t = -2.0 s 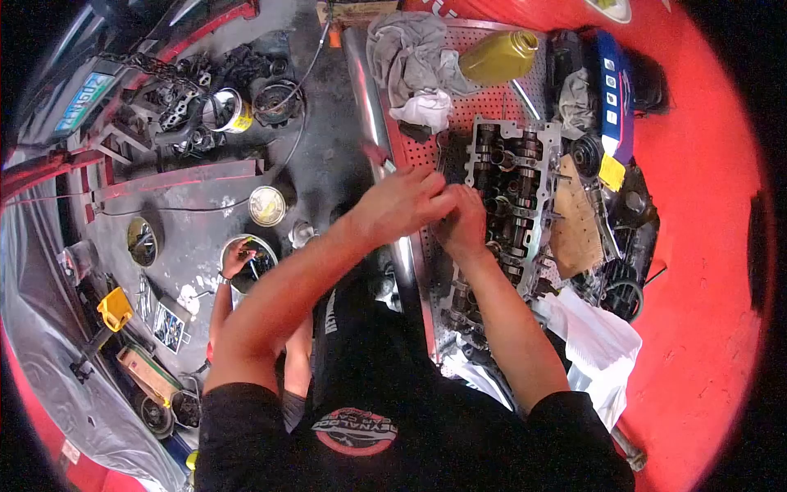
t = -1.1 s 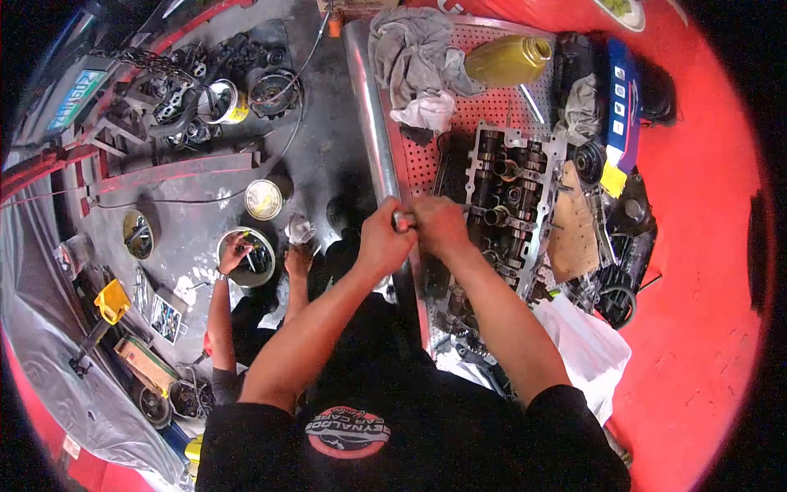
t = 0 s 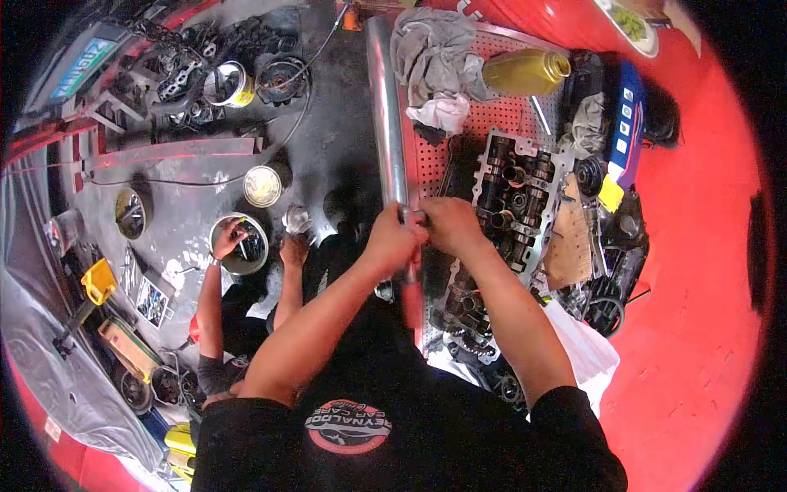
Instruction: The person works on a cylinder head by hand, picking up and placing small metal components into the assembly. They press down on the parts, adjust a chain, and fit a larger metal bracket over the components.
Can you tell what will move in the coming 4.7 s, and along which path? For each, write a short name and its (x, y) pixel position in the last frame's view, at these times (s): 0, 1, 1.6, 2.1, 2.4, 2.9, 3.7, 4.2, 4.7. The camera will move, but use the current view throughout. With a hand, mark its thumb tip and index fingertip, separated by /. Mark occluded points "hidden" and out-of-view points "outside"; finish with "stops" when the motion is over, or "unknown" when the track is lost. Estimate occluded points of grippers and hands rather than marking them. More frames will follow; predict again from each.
red-handled ratchet wrench: (413, 221) (437, 156) (437, 145) stops
left hand: (425, 233)/(417, 222) (428, 115)/(409, 100) (467, 350)/(453, 341) (445, 328)/(428, 322) (439, 329)/(423, 318) (410, 298)/(404, 291) (515, 237)/(517, 230) (526, 188)/(529, 177) (523, 185)/(531, 175)
right hand: (424, 228)/(426, 215) (483, 353)/(494, 348) (438, 382)/(433, 381) (447, 388)/(443, 386) (444, 388)/(441, 387) (450, 382)/(450, 380) (551, 250)/(557, 246) (548, 201)/(543, 192) (552, 207)/(545, 194)

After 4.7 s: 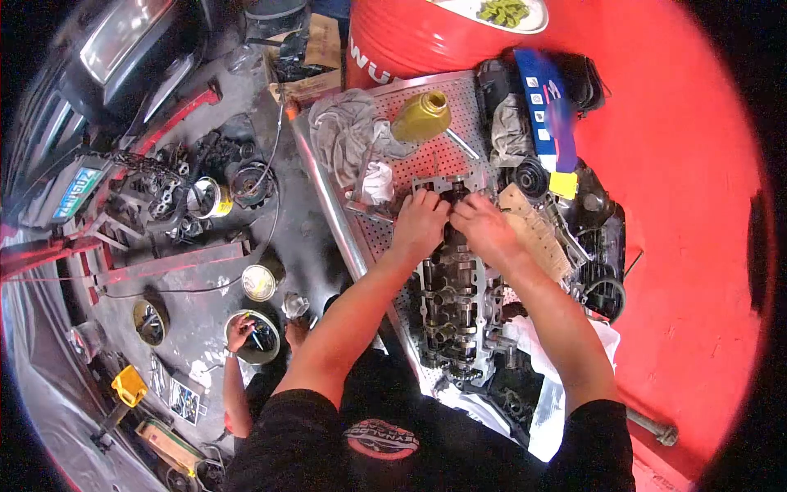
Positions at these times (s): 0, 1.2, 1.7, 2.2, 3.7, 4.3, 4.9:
left hand: (441, 220)/(444, 209) (464, 221)/(462, 209) (467, 258)/(458, 241) (476, 272)/(470, 250) (451, 256)/(447, 248) (455, 264)/(451, 254) (456, 263)/(451, 254)
right hand: (468, 229)/(458, 221) (442, 353)/(434, 353) (457, 260)/(446, 264) (460, 267)/(445, 268) (450, 261)/(450, 267) (479, 308)/(466, 299) (479, 307)/(467, 300)

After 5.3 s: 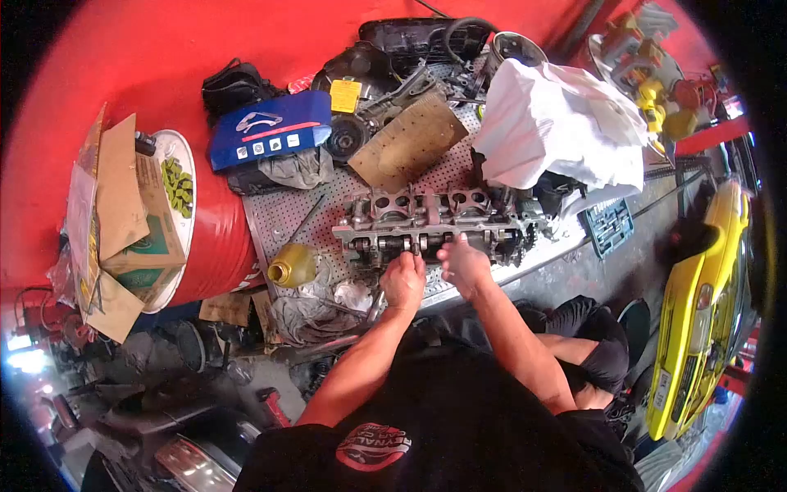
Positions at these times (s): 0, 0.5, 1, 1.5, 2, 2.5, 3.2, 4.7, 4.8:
small metal camshaft cap: (414, 250) (311, 264) (272, 245) (277, 231) (283, 218) stops
left hand: (420, 257)/(412, 260) (317, 256)/(310, 248) (276, 245)/(269, 240) (268, 228)/(263, 225) (390, 281)/(386, 269) (424, 261)/(411, 262) (418, 256)/(410, 260) stops
right hand: (462, 236)/(447, 249) (450, 237)/(448, 248) (452, 236)/(455, 250) (447, 244)/(455, 256) (451, 234)/(455, 250) (454, 241)/(455, 255) stops

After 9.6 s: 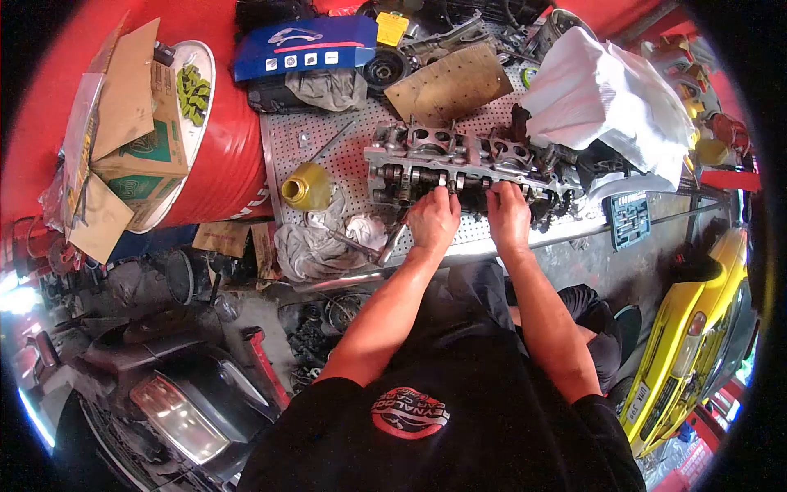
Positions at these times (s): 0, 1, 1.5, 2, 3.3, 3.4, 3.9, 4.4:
small metal camshaft cap: (450, 191) (450, 193) (450, 191) (448, 188) (448, 186) (446, 185) (297, 126) (329, 129)
left hand: (453, 197)/(442, 198) (457, 197)/(443, 196) (455, 196)/(444, 202) (455, 197)/(446, 196) (451, 193)/(444, 186) (447, 196)/(439, 186) (300, 131)/(297, 122) (318, 117)/(312, 111)
right hand: (494, 196)/(496, 191) (490, 199)/(498, 203) (489, 199)/(497, 212) (488, 200)/(496, 209) stops

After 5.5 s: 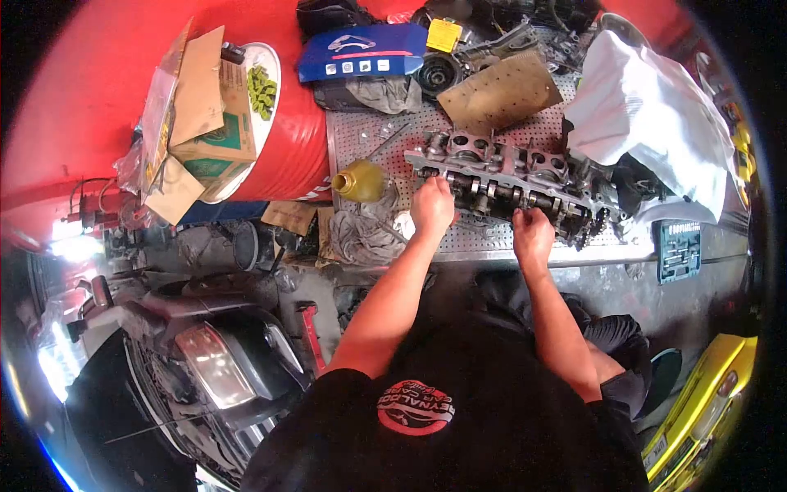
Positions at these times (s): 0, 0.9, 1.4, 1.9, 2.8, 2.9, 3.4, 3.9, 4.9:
left hand: (441, 179)/(438, 189) (437, 173)/(447, 189) (437, 173)/(452, 194) (433, 174)/(443, 190) (439, 178)/(444, 190) (436, 177)/(444, 188) (438, 176)/(447, 189) (448, 194)/(434, 188) (444, 193)/(434, 192)

